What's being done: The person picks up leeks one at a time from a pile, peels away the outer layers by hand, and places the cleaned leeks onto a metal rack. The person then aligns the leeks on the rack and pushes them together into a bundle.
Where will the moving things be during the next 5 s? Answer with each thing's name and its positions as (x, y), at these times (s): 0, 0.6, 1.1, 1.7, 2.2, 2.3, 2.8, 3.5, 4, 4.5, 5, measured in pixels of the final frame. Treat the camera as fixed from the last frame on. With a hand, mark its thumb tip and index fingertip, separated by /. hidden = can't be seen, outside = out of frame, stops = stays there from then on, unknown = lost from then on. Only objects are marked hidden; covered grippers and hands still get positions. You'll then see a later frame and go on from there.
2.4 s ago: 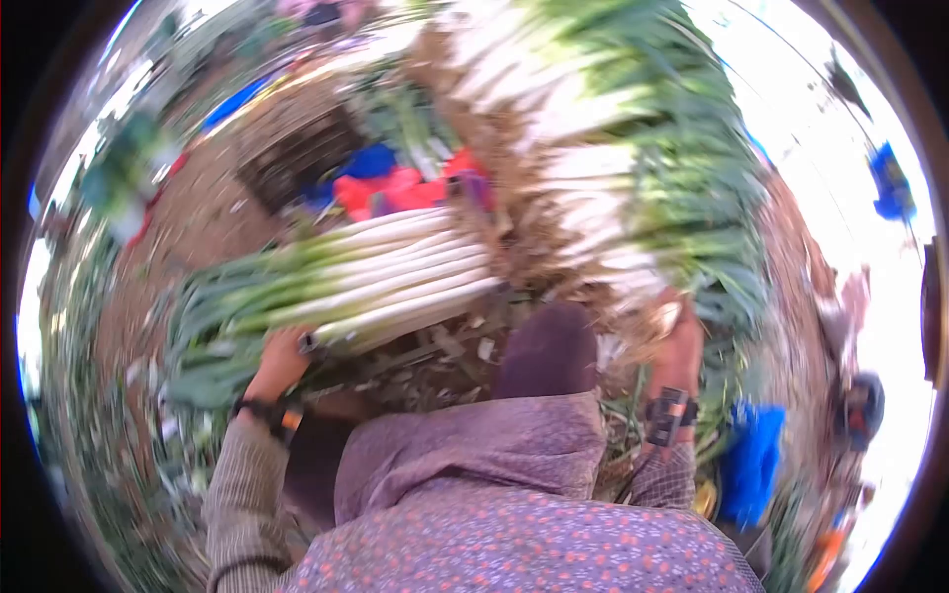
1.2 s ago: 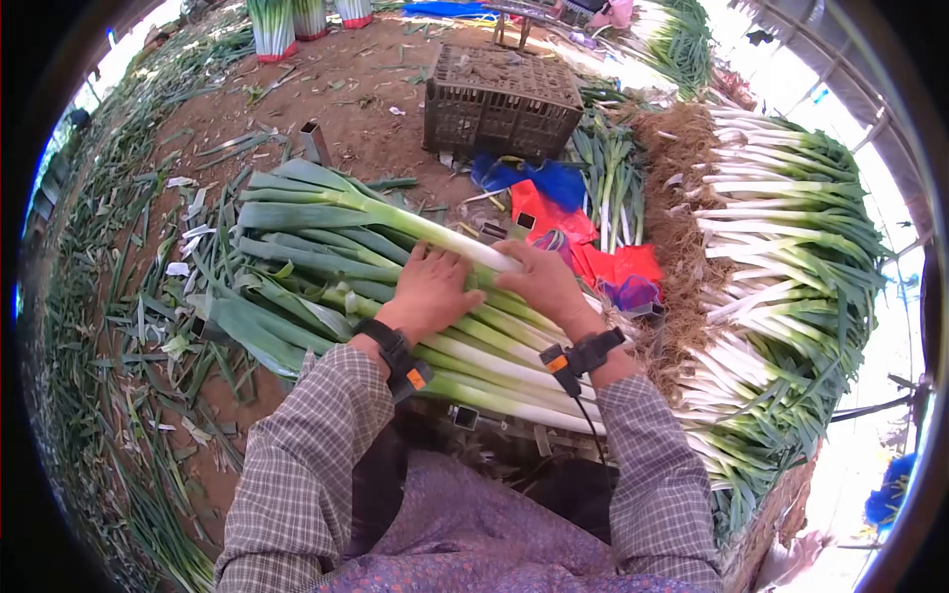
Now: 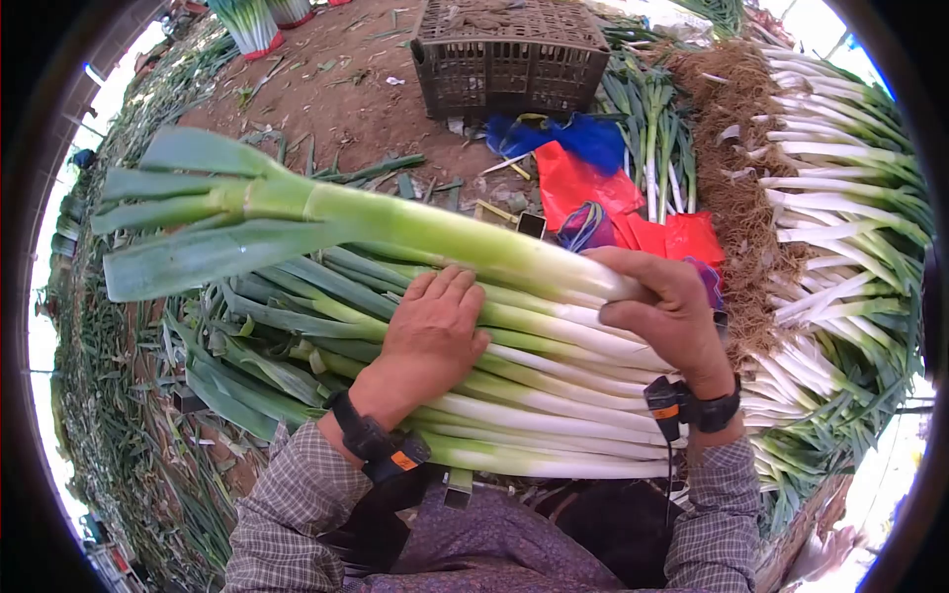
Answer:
thick leek with broad green leaves: (430, 237) (475, 263) (491, 287) (490, 294) (495, 312) (492, 309) (502, 298) (506, 238) stops
left hand: (481, 333)/(478, 291) (478, 334)/(482, 289) (432, 313)/(440, 262) (428, 321)/(449, 265) (429, 281)/(455, 242) (436, 279)/(449, 241) (460, 263)/(451, 247) (366, 384)/(382, 342) (233, 227)/(235, 203) (366, 317)/(365, 271) (400, 333)/(379, 272)
right hand: (604, 316)/(593, 261) (596, 312)/(594, 280) (647, 341)/(639, 310) (647, 352)/(639, 319) (638, 339)/(630, 302) (636, 333)/(628, 301) (631, 321)/(623, 305) (650, 320)/(644, 310) (828, 472)/(833, 444) (748, 489)/(749, 483) (748, 480)/(751, 483)

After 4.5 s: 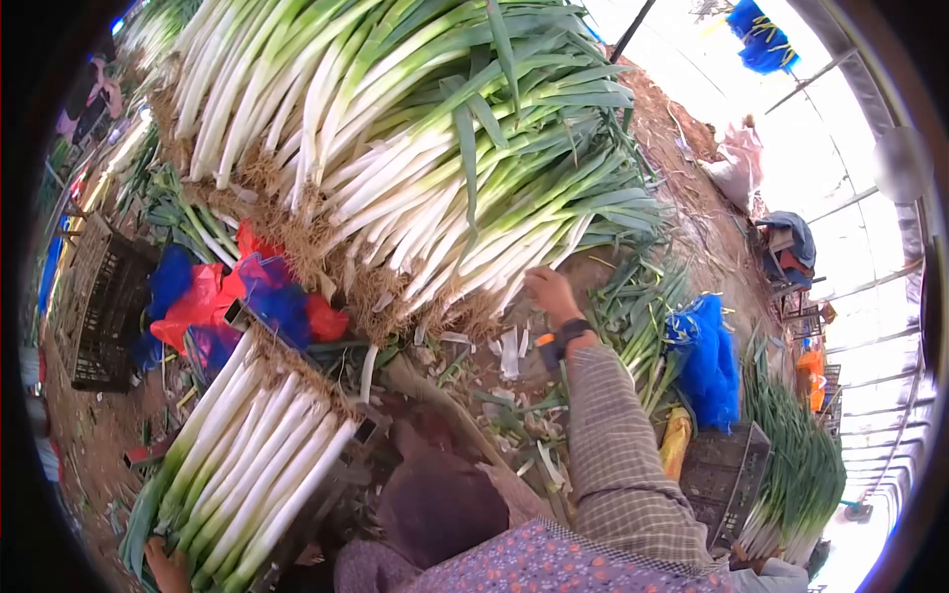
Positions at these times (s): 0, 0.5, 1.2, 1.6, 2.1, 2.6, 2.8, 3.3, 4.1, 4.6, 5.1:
slender leek with long roots: (543, 259) (526, 276) (481, 275) (132, 375) (238, 485) (247, 470) (246, 477) (255, 469) stops
white and green leek with bushy roots: hidden hidden hidden hidden hidden (544, 289) (544, 289) (544, 289) (587, 312) (281, 327) (243, 527)
left hand: (176, 556)/(158, 538) (183, 548)/(158, 534) (204, 586)/(181, 567) outside outside (244, 585)/(221, 572) (246, 586)/(224, 574) (239, 583)/(221, 569) (232, 583)/(215, 565) outside/(224, 581) outside
right hand: (529, 278)/(527, 270) (521, 271)/(531, 266) (580, 314)/(537, 303) (177, 556)/(151, 530) (292, 489)/(272, 479) (312, 490)/(291, 476) (320, 485)/(296, 471) (559, 273)/(555, 270) (571, 324)/(563, 325) (284, 549)/(236, 468) (275, 495)/(258, 499)

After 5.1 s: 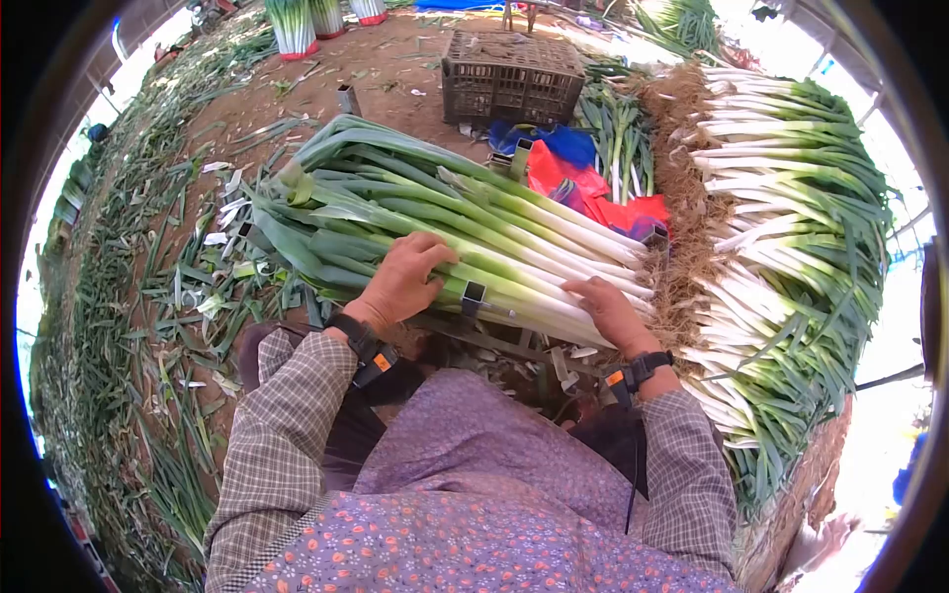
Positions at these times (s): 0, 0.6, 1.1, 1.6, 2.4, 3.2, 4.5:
white and green leek with bushy roots: (482, 273) (496, 278) (503, 286) stops
thin white and green leek: hidden hidden hidden (709, 410) (706, 431) (630, 129) (499, 261)
left hand: (438, 280)/(452, 258) (452, 269)/(461, 249) (455, 268)/(468, 247) (461, 265)/(457, 240) (470, 273)/(467, 243) (451, 259)/(454, 250) (448, 252)/(459, 238)
right hand: (580, 303)/(568, 289) (601, 310)/(602, 305) (750, 413)/(747, 408) (694, 387)/(690, 389) (709, 424)/(707, 424) (604, 199)/(609, 152) (627, 308)/(627, 304)

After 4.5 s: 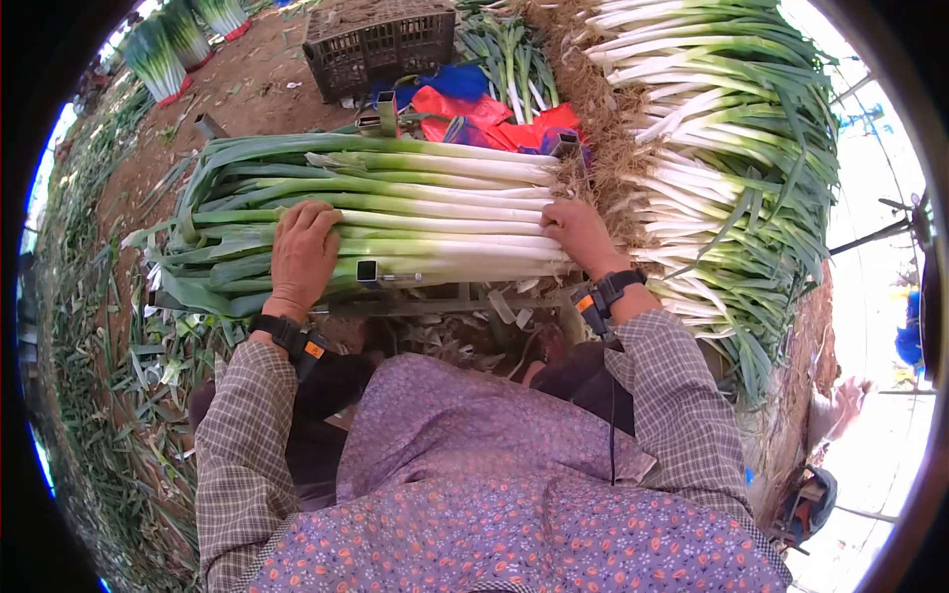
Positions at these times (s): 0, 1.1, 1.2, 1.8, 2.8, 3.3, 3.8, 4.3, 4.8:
leek with long dark green leaves: hidden hidden hidden (716, 303) (720, 310) (744, 377) (734, 113) (375, 219) (387, 224)
left hand: (334, 239)/(339, 221) (346, 247)/(340, 234) (345, 245)/(342, 229) (346, 241)/(340, 228) (315, 267)/(302, 220) (332, 241)/(327, 222) (337, 249)/(333, 242) (324, 251)/(330, 239) (310, 232)/(320, 211)
right hand: (548, 230)/(548, 225) (544, 252)/(543, 243) (576, 254)/(568, 242) (692, 298)/(693, 296) (722, 308)/(722, 309) (750, 373)/(749, 371) (678, 172)/(697, 110) (485, 237)/(449, 215) (513, 241)/(504, 222)

